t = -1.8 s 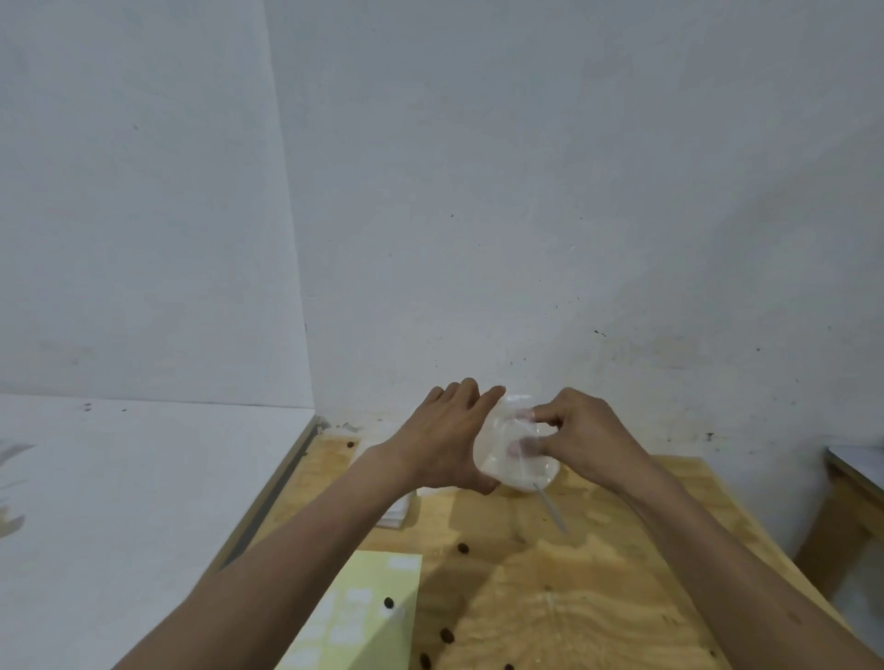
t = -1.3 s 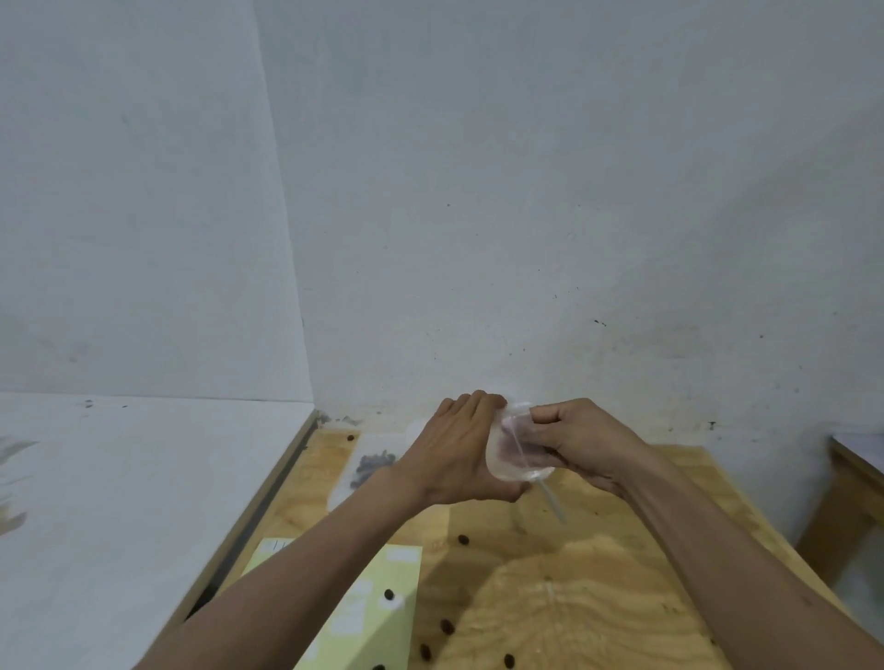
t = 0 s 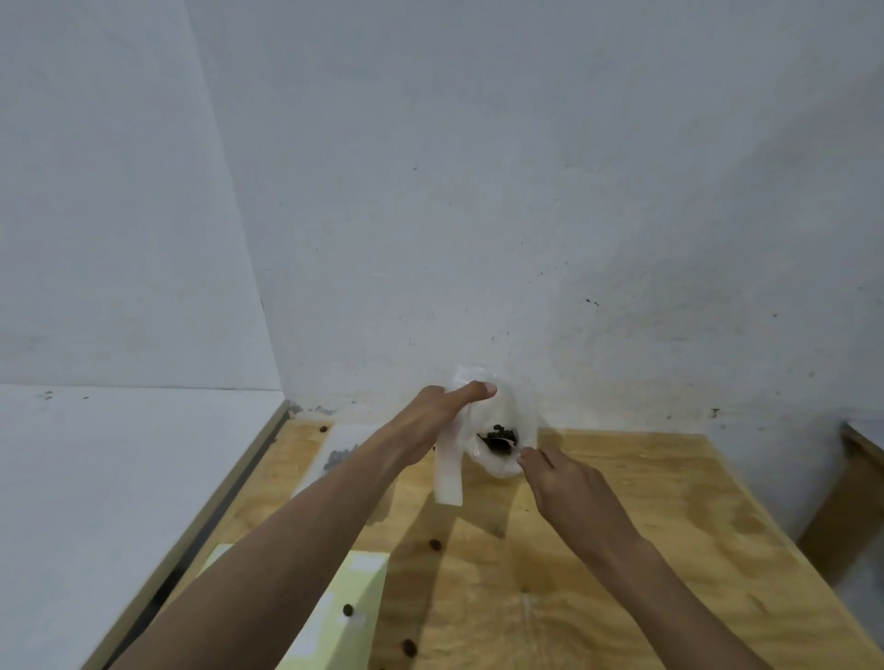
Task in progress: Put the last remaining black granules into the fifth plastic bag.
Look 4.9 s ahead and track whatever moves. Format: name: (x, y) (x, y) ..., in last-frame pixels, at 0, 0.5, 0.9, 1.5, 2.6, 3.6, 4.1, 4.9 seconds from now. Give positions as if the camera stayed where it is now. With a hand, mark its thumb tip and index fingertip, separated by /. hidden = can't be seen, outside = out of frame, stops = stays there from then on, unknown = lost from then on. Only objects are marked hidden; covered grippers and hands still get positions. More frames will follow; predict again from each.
metal spoon: (515, 449) (534, 444) (537, 440) (547, 464) (518, 423) (529, 442) (534, 450) (514, 403)
crumpled clear plastic bag with rolled rim: (500, 431) (518, 434) (513, 435) (531, 432) (497, 427) (514, 432) (495, 431) (493, 438)
clear zip pouch for black granules: (450, 453) (454, 473) (454, 469) (469, 476) (427, 502) (454, 452) (424, 476) (425, 494)
left hand: (495, 387)/(483, 408) (519, 413)/(495, 429) (507, 413)/(490, 428) (532, 423)/(507, 439) (501, 476)/(472, 439) (532, 422)/(495, 418) (497, 441)/(473, 433) (491, 456)/(466, 441)
right hand: (549, 499)/(535, 479) (558, 488)/(554, 480) (560, 437)/(555, 465) (585, 460)/(568, 493) (551, 402)/(550, 436) (570, 455)/(562, 481) (576, 454)/(554, 471) (543, 381)/(552, 418)

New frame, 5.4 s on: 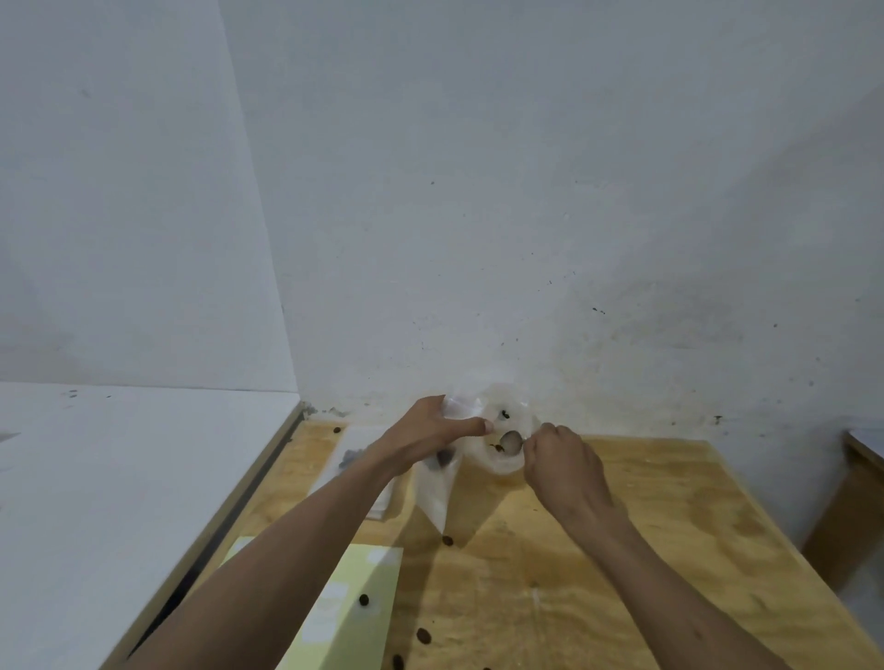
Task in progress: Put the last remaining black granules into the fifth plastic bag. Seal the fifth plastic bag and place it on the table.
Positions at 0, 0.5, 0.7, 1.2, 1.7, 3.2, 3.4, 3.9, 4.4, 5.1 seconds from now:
metal spoon: (521, 442) (533, 460) (526, 463) (552, 418) (528, 389) (607, 541) stops
clear zip pouch for black granules: (441, 468) (460, 449) (430, 464) (429, 480) (441, 484) (533, 522) (503, 527) (465, 526) (371, 482) (224, 491)
left hand: (491, 426)/(452, 427) (522, 416)/(494, 417) (495, 429)/(474, 424) (485, 439)/(459, 399) (503, 438)/(473, 408) (492, 426)/(493, 436) (478, 435)/(480, 446) (446, 430)/(447, 444) (351, 416)/(354, 421) (176, 428)/(189, 429)
right hand: (540, 439)/(530, 455) (553, 467)/(548, 479) (557, 466)/(545, 476) (603, 418)/(603, 432) (565, 380)/(572, 415) (544, 436)/(546, 437) (515, 452)/(523, 447) (471, 446)/(477, 461) (425, 414)/(427, 428) (256, 560)/(288, 568)

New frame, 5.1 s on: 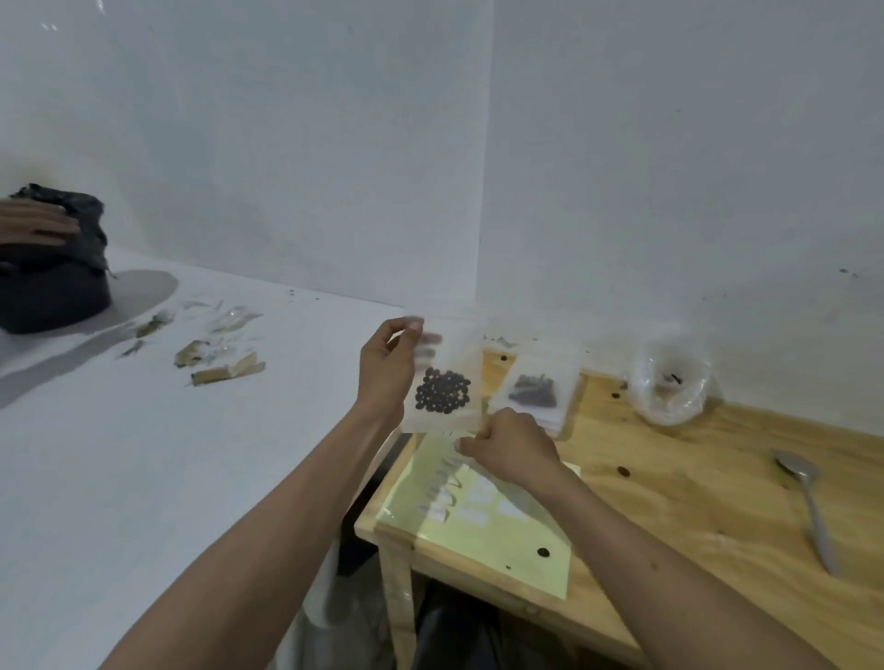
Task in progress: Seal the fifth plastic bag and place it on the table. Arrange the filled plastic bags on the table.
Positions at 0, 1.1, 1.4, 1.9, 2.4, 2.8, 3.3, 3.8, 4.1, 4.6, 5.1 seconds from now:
clear zip pouch for black granules: (445, 381) (541, 414) (551, 416) (563, 415) (572, 432) (577, 430) (694, 413) outside (874, 506) outside outside
small white label sticker: hidden (539, 362) (554, 364) (571, 369) (578, 379) (596, 381) (715, 367) outside outside stops
left hand: (417, 322)/(423, 325) (524, 349)/(530, 348) (541, 350)/(546, 351) (576, 368)/(562, 350) (577, 378)/(569, 360) (585, 379)/(581, 363) (695, 385)/(654, 356) outside outside/(879, 506) outside (721, 369)/(710, 366)
right hand: (460, 442)/(492, 454) (551, 357)/(555, 377) (571, 358)/(583, 383) (577, 360)/(604, 391) (591, 366)/(614, 397) (621, 372)/(607, 391) (748, 419)/(752, 403) outside outside outside (820, 425)/(830, 406)

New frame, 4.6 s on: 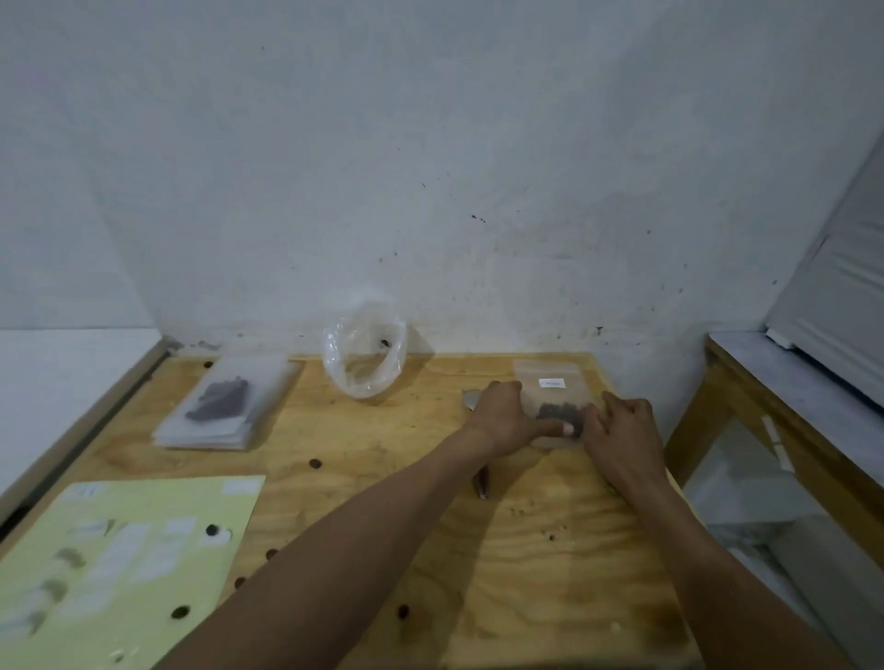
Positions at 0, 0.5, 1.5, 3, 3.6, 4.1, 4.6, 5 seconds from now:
clear zip pouch for black granules: (221, 399) (221, 399) (201, 382) (109, 444) (130, 445) (161, 452) (204, 439) (357, 398)
small white label sticker: hidden hidden hidden (20, 393) (81, 387) (125, 388) (188, 371) (346, 339)
left hand: (572, 428)/(532, 407) (355, 335)/(355, 333) (160, 375)/(135, 386) (48, 389)/(82, 390) (102, 375)/(124, 377) (143, 383)/(163, 390) (191, 375)/(192, 391) (335, 340)/(341, 359)
right hand: (590, 407)/(593, 416) (453, 367)/(461, 346) (235, 391)/(240, 376) (92, 375)/(89, 375) (139, 366)/(133, 368) (154, 374)/(180, 379) (234, 357)/(256, 397) (388, 374)/(394, 351)

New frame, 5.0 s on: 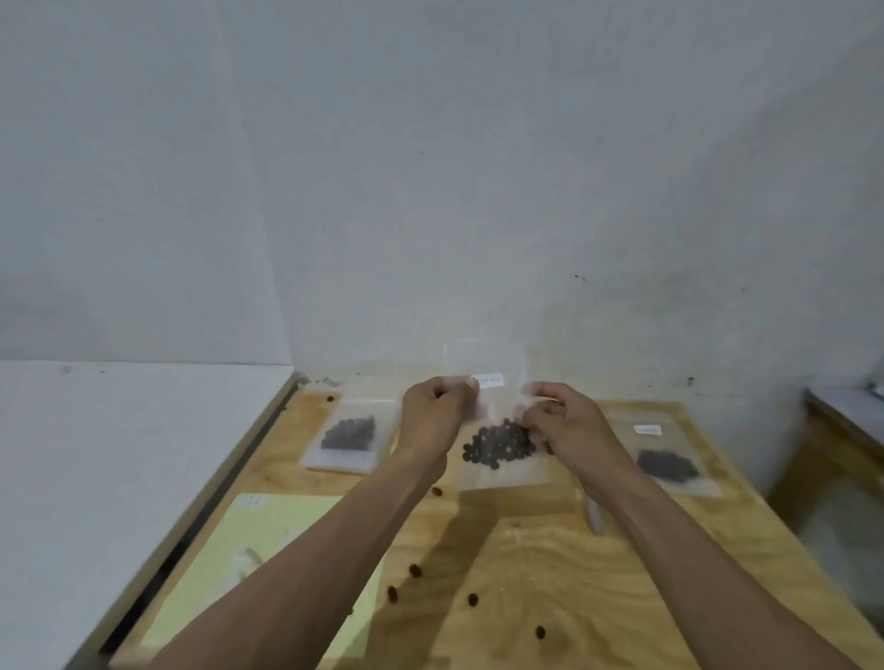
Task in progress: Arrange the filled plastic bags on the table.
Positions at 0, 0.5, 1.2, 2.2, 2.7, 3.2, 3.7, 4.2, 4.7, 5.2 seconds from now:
clear zip pouch for black granules: (497, 431) (685, 463) (671, 475) (651, 463) stops
clear zip pouch for black granules: (349, 434) (349, 434) (349, 434) (352, 432) (345, 412) (250, 410) (206, 454) (293, 451) (333, 441) (382, 451)
small white label sticker: (489, 380) (669, 421) (657, 444) stops
small white label sticker: hidden hidden hidden hidden hidden hidden (230, 556) (262, 412) (312, 404) (365, 406)
left hand: (471, 381)/(474, 397) (662, 464)/(646, 444) (666, 469)/(632, 451) (324, 444)/(308, 438) (315, 386)/(314, 397) (215, 385)/(214, 377) (154, 418)/(165, 413) (261, 402)/(270, 406) (322, 409)/(319, 402) (366, 407)/(363, 405)
right hand: (518, 412)/(521, 392) (706, 453)/(718, 432) (702, 462)/(713, 459) (373, 450)/(377, 448) (381, 437)/(374, 426) (292, 495)/(312, 507) (268, 543)/(278, 559) (289, 406)/(300, 411) (329, 394)/(340, 396) (373, 400)/(395, 414)

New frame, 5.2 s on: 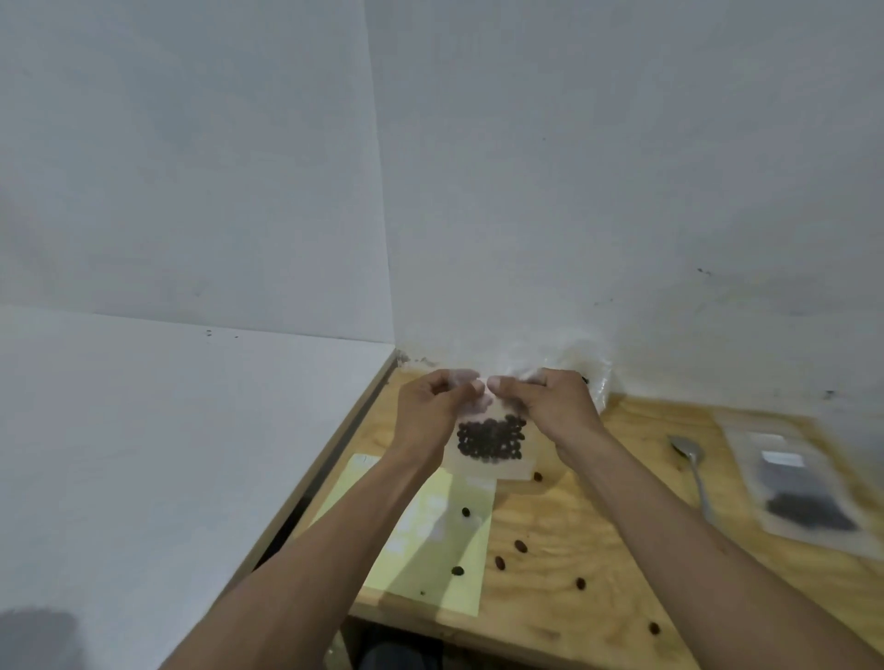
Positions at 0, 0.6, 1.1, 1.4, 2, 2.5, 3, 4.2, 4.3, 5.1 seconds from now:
clear zip pouch for black granules: (490, 430) (587, 428) (831, 522) (821, 523) (789, 509) (789, 509) (789, 509) hidden hidden hidden
clear zip pouch for black granules: (456, 418) (456, 418) (456, 418) (456, 418) (456, 418) (457, 416) (450, 389) (357, 436) (373, 437) (408, 436)
small white label sticker: (485, 384) (590, 386) (822, 481) (811, 486) (798, 479) (785, 473) hidden hidden hidden hidden
small white label sticker: hidden hidden hidden hidden hidden hidden hidden (367, 422) (374, 403) (395, 394)
left hand: (479, 386)/(476, 384) (569, 387)/(565, 386) (801, 522)/(789, 515) (806, 521)/(782, 502) (694, 405)/(687, 396) (433, 421)/(417, 425) (422, 367)/(417, 382) (333, 394)/(337, 398) (350, 395)/(358, 397) (391, 395)/(398, 407)
right hand: (487, 380)/(504, 396) (617, 419)/(613, 400) outside/(880, 513) (856, 521)/(861, 540) (775, 427)/(781, 412) (487, 427)/(504, 449) (478, 411)/(481, 409) (375, 422)/(383, 426) (379, 398)/(388, 404) (399, 387)/(441, 370)

